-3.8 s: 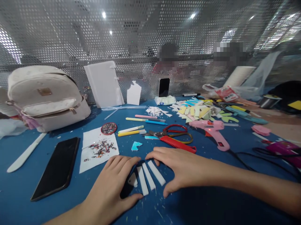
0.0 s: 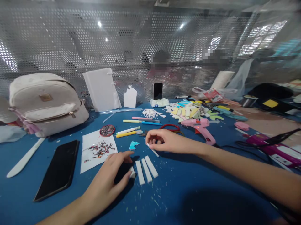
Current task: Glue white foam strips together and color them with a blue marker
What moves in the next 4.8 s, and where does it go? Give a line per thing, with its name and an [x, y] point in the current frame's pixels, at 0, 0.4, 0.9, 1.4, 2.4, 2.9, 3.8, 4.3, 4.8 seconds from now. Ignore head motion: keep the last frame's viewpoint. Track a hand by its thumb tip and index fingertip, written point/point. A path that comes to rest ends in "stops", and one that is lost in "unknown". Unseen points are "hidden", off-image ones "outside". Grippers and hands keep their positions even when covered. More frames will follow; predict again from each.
white foam strip with one blue side: [153, 150] [162, 163] [160, 163] [158, 163] [158, 161] [158, 163] stops
blue and white foam fish tail: [134, 145] [134, 145] [134, 145] [134, 145] [134, 145] [134, 145] [151, 153] [160, 152] [164, 160]
left hand: [126, 169]/[133, 153] [133, 178]/[138, 154] [137, 179]/[142, 150] [143, 180]/[146, 143] [140, 180]/[144, 143] [148, 181]/[142, 143] [152, 144]/[150, 137] [155, 136]/[153, 136] [135, 149]/[134, 139]
right hand: [149, 146]/[148, 146] [159, 156]/[155, 155] [165, 172]/[155, 156] [156, 178]/[146, 153] [160, 179]/[148, 153] [159, 177]/[150, 154] [160, 157]/[149, 147] [165, 159]/[162, 149] [168, 166]/[163, 155]

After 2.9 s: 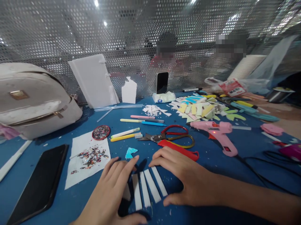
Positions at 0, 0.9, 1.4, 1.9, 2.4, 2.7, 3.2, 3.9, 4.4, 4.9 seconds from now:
white foam strip with one blue side: [159, 181] [159, 182] [159, 182] [159, 182] [159, 182] [160, 185] [161, 187] [160, 184] [159, 181] [157, 182]
blue and white foam fish tail: [131, 153] [150, 170] [163, 170] [168, 176] stops
left hand: [145, 209]/[138, 157] [152, 166]/[150, 147] [156, 156]/[154, 147] [129, 166]/[130, 149] [131, 198]/[137, 158] [130, 199]/[136, 158] [133, 198]/[135, 158] [131, 201]/[136, 160] stops
right hand: [161, 207]/[149, 169] [162, 186]/[147, 171] [170, 184]/[166, 169] [173, 186]/[166, 170] [162, 213]/[145, 168] [152, 215]/[139, 171] [149, 210]/[137, 178] [152, 207]/[144, 174] [160, 204]/[151, 169] [159, 203]/[149, 172]

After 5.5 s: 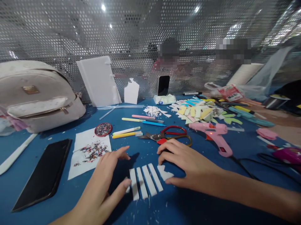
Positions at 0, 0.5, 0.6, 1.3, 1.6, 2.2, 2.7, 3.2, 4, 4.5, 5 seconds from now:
left hand: [126, 175]/[128, 149] [126, 142]/[130, 138] [126, 131]/[128, 129] [134, 125]/[134, 121] [134, 124]/[133, 119] unknown
right hand: [167, 183]/[162, 168] [169, 180]/[166, 168] [170, 181]/[167, 169] [182, 184]/[179, 176] [180, 182]/[177, 175] [182, 182]/[178, 177] [182, 183]/[178, 178] [183, 184]/[179, 179] [178, 186]/[175, 180] [177, 186]/[174, 180] [174, 186]/[172, 180]

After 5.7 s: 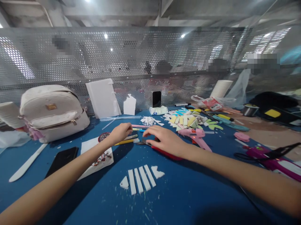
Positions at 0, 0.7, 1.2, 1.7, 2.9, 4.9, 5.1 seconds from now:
left hand: [134, 133]/[133, 128] [135, 133]/[134, 129] [125, 148]/[122, 146] [118, 171]/[120, 177] [120, 184]/[126, 180] unknown
right hand: [147, 140]/[144, 139] [135, 129]/[136, 131] [148, 139]/[149, 143] [154, 160]/[155, 164] [159, 160]/[157, 167] stops

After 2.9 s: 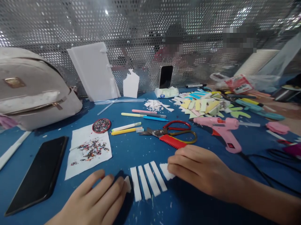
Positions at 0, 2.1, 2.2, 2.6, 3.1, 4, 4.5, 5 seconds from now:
pink hot glue gun: [223, 128] [223, 128] [223, 128] [223, 128] [223, 128] [224, 128] [210, 148] [156, 172]
right hand: [177, 165]/[170, 169] [175, 163]/[171, 167] [176, 163]/[172, 168] [175, 162]/[171, 168] [175, 161]/[173, 167] [215, 136]/[216, 136] [201, 160]/[212, 170] [155, 190]/[169, 189]

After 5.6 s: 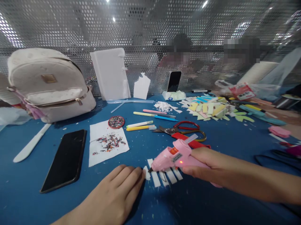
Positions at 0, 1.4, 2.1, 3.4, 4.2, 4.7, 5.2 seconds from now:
pink hot glue gun: [179, 158] [179, 158] [180, 160] [174, 154] [181, 144] [216, 134] [225, 138]
right hand: [183, 176]/[167, 172] [184, 175]/[183, 181] [178, 171]/[176, 180] [176, 169]/[163, 167] [179, 152]/[187, 160] [213, 140]/[219, 157] [221, 143]/[233, 163]

